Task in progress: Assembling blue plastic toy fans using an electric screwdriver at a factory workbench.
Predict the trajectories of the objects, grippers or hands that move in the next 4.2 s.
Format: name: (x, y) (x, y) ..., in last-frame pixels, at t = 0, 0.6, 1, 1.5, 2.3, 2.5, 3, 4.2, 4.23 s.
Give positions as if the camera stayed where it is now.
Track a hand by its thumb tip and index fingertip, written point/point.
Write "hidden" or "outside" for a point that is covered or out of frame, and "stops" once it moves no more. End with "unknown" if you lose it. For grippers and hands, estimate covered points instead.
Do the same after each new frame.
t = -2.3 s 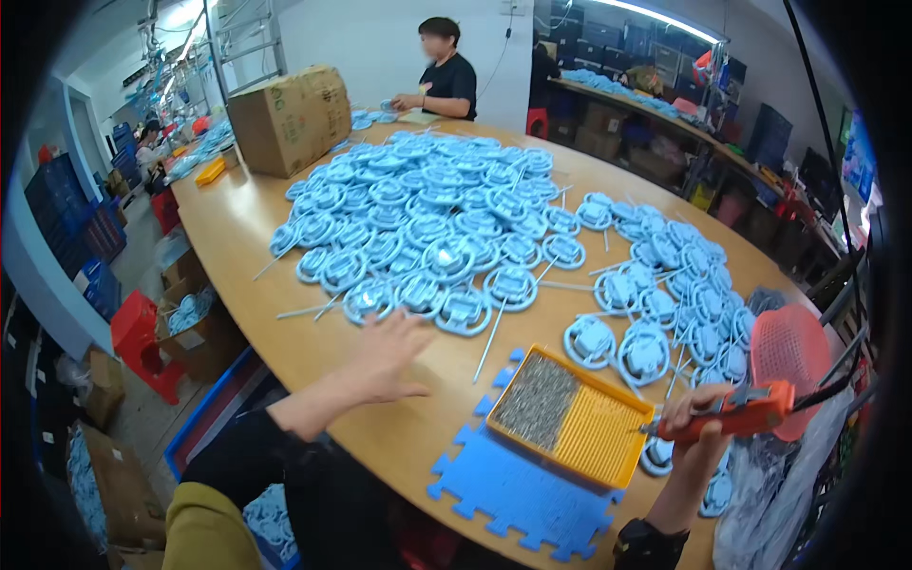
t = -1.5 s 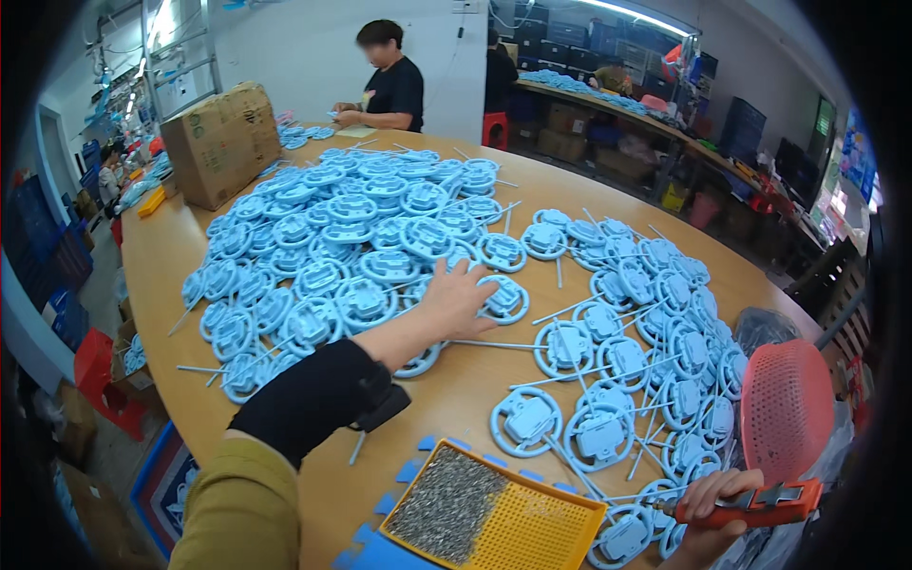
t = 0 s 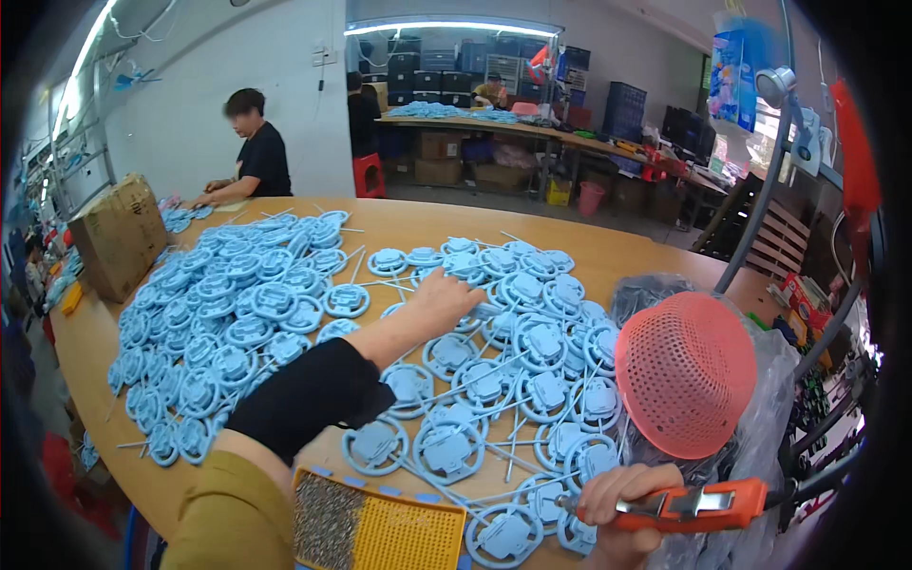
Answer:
orange electric screwdriver: (684, 507) outside outside (504, 567) (490, 539) (486, 530) (490, 551) outside outside
left hand: (458, 306)/(478, 291) outside outside outside outside outside outside outside outside
right hand: (657, 545)/(637, 490) outside/(446, 539) outside/(458, 542) outside/(482, 535) (452, 538)/(469, 506) (454, 528)/(468, 500) (454, 556)/(467, 515) outside outside

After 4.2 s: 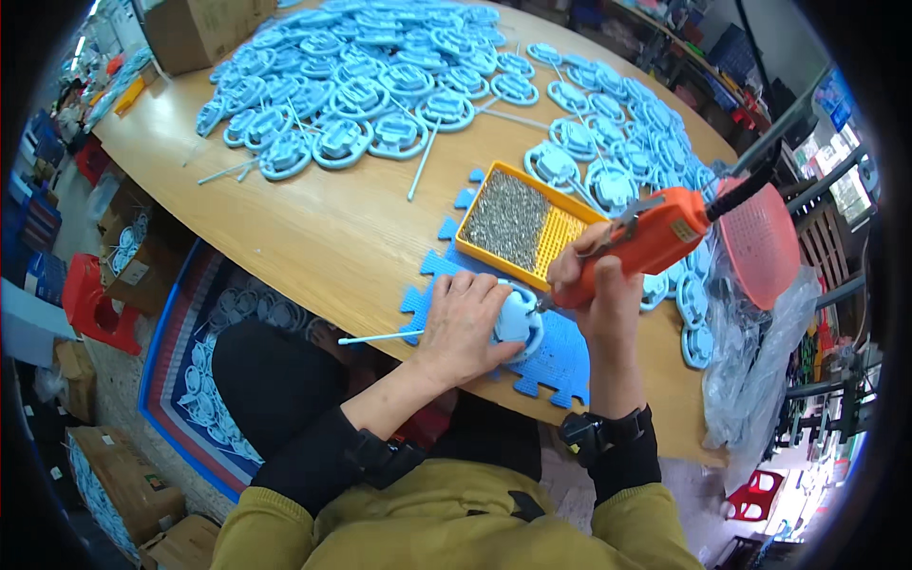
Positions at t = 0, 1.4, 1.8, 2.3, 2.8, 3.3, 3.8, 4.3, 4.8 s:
orange electric screwdriver: (634, 245) (717, 334) (727, 328) (749, 328) (757, 314) (644, 294) (620, 264) (725, 236) (680, 201)
light blue wheel-shaped toy with stick: (551, 165) (551, 165) (551, 165) (553, 170) (497, 211) (509, 348) (514, 349) (195, 299) hidden
left hand: (506, 343)/(501, 290) (514, 374)/(505, 371) (529, 354)/(533, 333) (561, 176)/(533, 152) (475, 224)/(487, 181) (501, 365)/(517, 314) (505, 365)/(518, 316) (197, 314)/(182, 285) (431, 309)/(436, 256)
right hand: (616, 269)/(590, 248) (730, 375)/(668, 319) (717, 383)/(665, 310) (736, 368)/(706, 311) (762, 351)/(721, 293) (631, 344)/(585, 272) (579, 310)/(560, 271) (729, 239)/(700, 208) (671, 198)/(652, 187)

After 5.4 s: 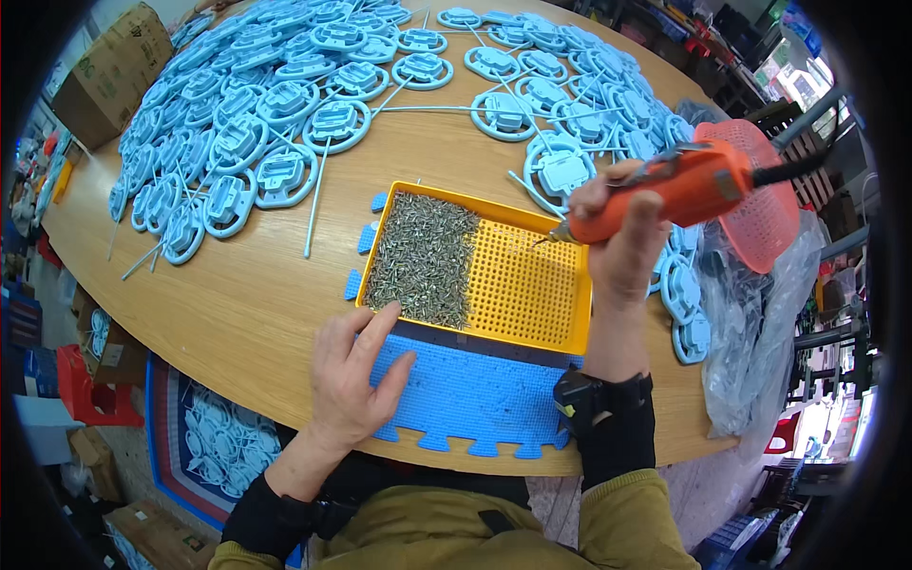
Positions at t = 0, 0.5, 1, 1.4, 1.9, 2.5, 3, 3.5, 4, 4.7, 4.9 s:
orange electric screwdriver: (663, 192) (797, 328) (784, 335) (787, 376) (779, 406) (716, 448) (562, 445) (541, 386) (753, 353) (765, 350) (766, 349)
light blue wheel-shaped toy with stick: (617, 281) (617, 281) (617, 281) (617, 281) (643, 288) (433, 387) (439, 390) (433, 388) hidden hidden hidden
light blue wheel-shaped toy with stick: (560, 171) (560, 171) (560, 171) (560, 171) (560, 171) (560, 171) (560, 171) (560, 171) (560, 171) (553, 162) (527, 100)
light blue wheel-shaped toy with stick: (503, 115) (503, 115) (503, 115) (503, 115) (503, 115) (503, 115) (503, 115) (503, 115) (503, 115) (495, 157) (467, 168)
left hand: (401, 355)/(392, 305) (619, 332)/(612, 306) (602, 328)/(607, 315) (615, 358)/(633, 324) (626, 304)/(653, 259) (453, 417)/(424, 358) (461, 417)/(430, 361) (452, 420)/(424, 367) (378, 323)/(376, 233) (527, 107)/(525, 101) (449, 89)/(444, 82)
right hand: (661, 204)/(617, 173) (833, 380)/(803, 284) (808, 396)/(775, 297) (791, 438)/(760, 344) (780, 443)/(765, 368) (732, 516)/(682, 400) (538, 517)/(499, 390) (509, 466)/(479, 381) (746, 392)/(709, 325) (755, 392)/(732, 322) (757, 391)/(730, 322)

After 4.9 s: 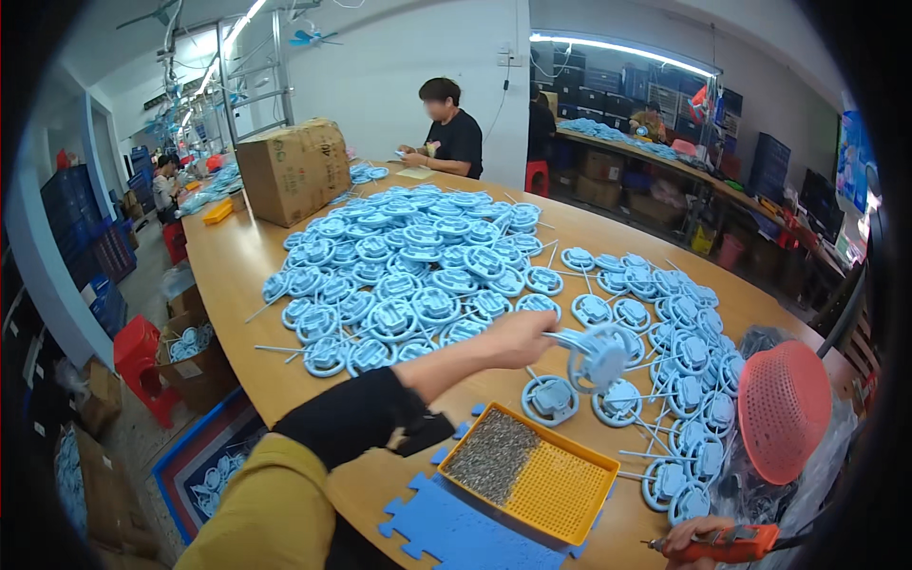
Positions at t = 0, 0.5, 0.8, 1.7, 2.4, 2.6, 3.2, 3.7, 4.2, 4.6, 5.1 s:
orange electric screwdriver: (724, 543) (667, 513) (641, 474) (647, 449) (572, 534) (560, 534) (622, 503) (653, 450) (655, 447) (678, 474) (551, 532)
light blue wheel-shaped toy with stick: (598, 359) (386, 456) (408, 475) (471, 538) (488, 533) (489, 536) (440, 541) hidden hidden hidden hidden
light blue wheel-shaped toy with stick: (576, 343) (365, 428) (390, 438) (393, 439) (393, 439) (393, 439) (393, 439) (395, 439) (450, 521) (481, 530) (485, 534)
left hand: (551, 342)/(550, 335) (343, 448)/(343, 453) (345, 474)/(347, 470) (460, 561)/(465, 518) (486, 553)/(486, 512) (487, 555)/(486, 513) (434, 559)/(429, 520) (384, 468)/(374, 423) (438, 537)/(443, 494) (473, 548)/(481, 506) (479, 549)/(485, 508)
right hand: outside/(700, 525) (664, 540)/(657, 482) (626, 487)/(624, 451) (634, 457)/(628, 433) outside/(558, 507) (541, 565)/(543, 510) (620, 526)/(601, 482) (640, 453)/(637, 431) (643, 451)/(638, 434) (677, 490)/(657, 447) (524, 559)/(531, 506)

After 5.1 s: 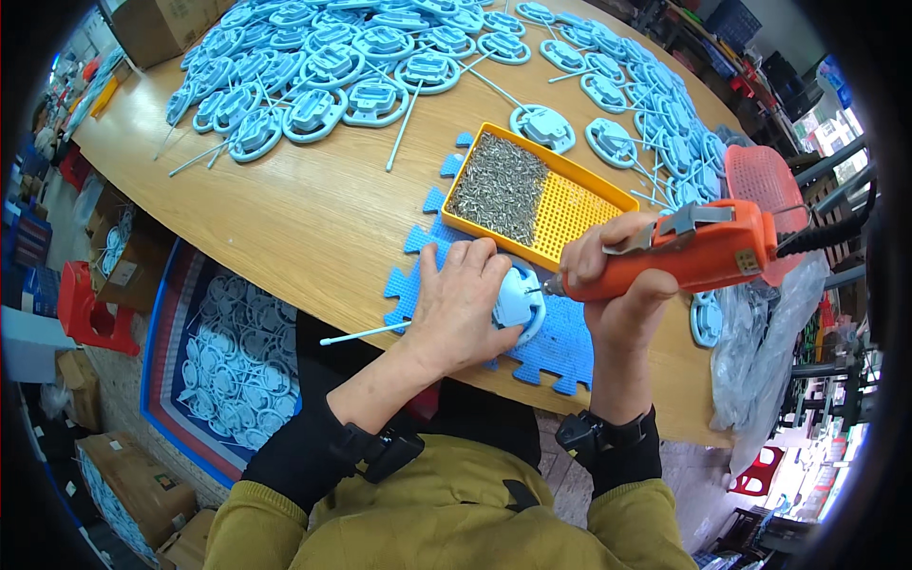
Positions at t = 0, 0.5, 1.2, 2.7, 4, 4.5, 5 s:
orange electric screwdriver: (670, 254) (645, 231) (763, 262) (730, 266) (724, 256) (718, 263) (667, 181)
light blue wheel-shaped toy with stick: (513, 302) (533, 304) hidden hidden hidden hidden hidden
light blue wheel-shaped toy with stick: (542, 128) (542, 128) (542, 128) (468, 287) (463, 277) stops
left hand: (512, 325)/(507, 263) (521, 327)/(511, 268) (400, 162)/(413, 104) (428, 297)/(428, 278) (273, 123)/(228, 100) (258, 120)/(218, 112) (284, 112)/(247, 96)
right hand: (667, 298)/(609, 229) (610, 234)/(593, 223) (767, 300)/(731, 251) (710, 276)/(706, 239) (691, 257)/(715, 232) (707, 283)/(756, 253) (329, 70)/(347, 16)

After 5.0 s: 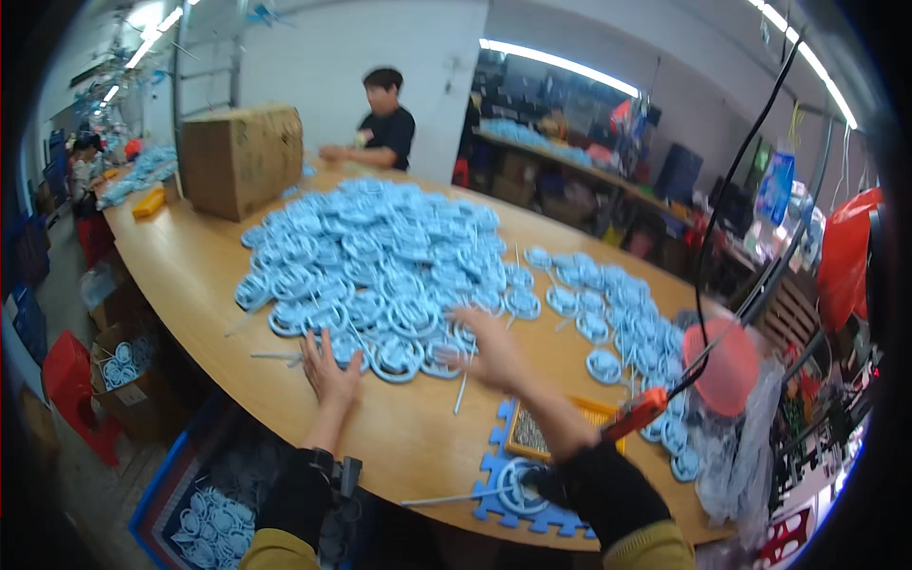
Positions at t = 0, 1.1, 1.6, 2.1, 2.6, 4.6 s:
light blue wheel-shaped toy with stick: (537, 258) (525, 249) (549, 292) (543, 331) hidden hidden
left hand: (356, 355)/(324, 331) (480, 333)/(478, 293) (509, 324)/(516, 299) (221, 128)/(201, 107) (514, 249)/(527, 232) (536, 328)/(540, 324)
right hand: (438, 359)/(446, 314) (523, 261)/(536, 249) (548, 311)/(561, 293) (552, 359)/(555, 330) (618, 280)/(629, 270) (565, 234)/(569, 229)

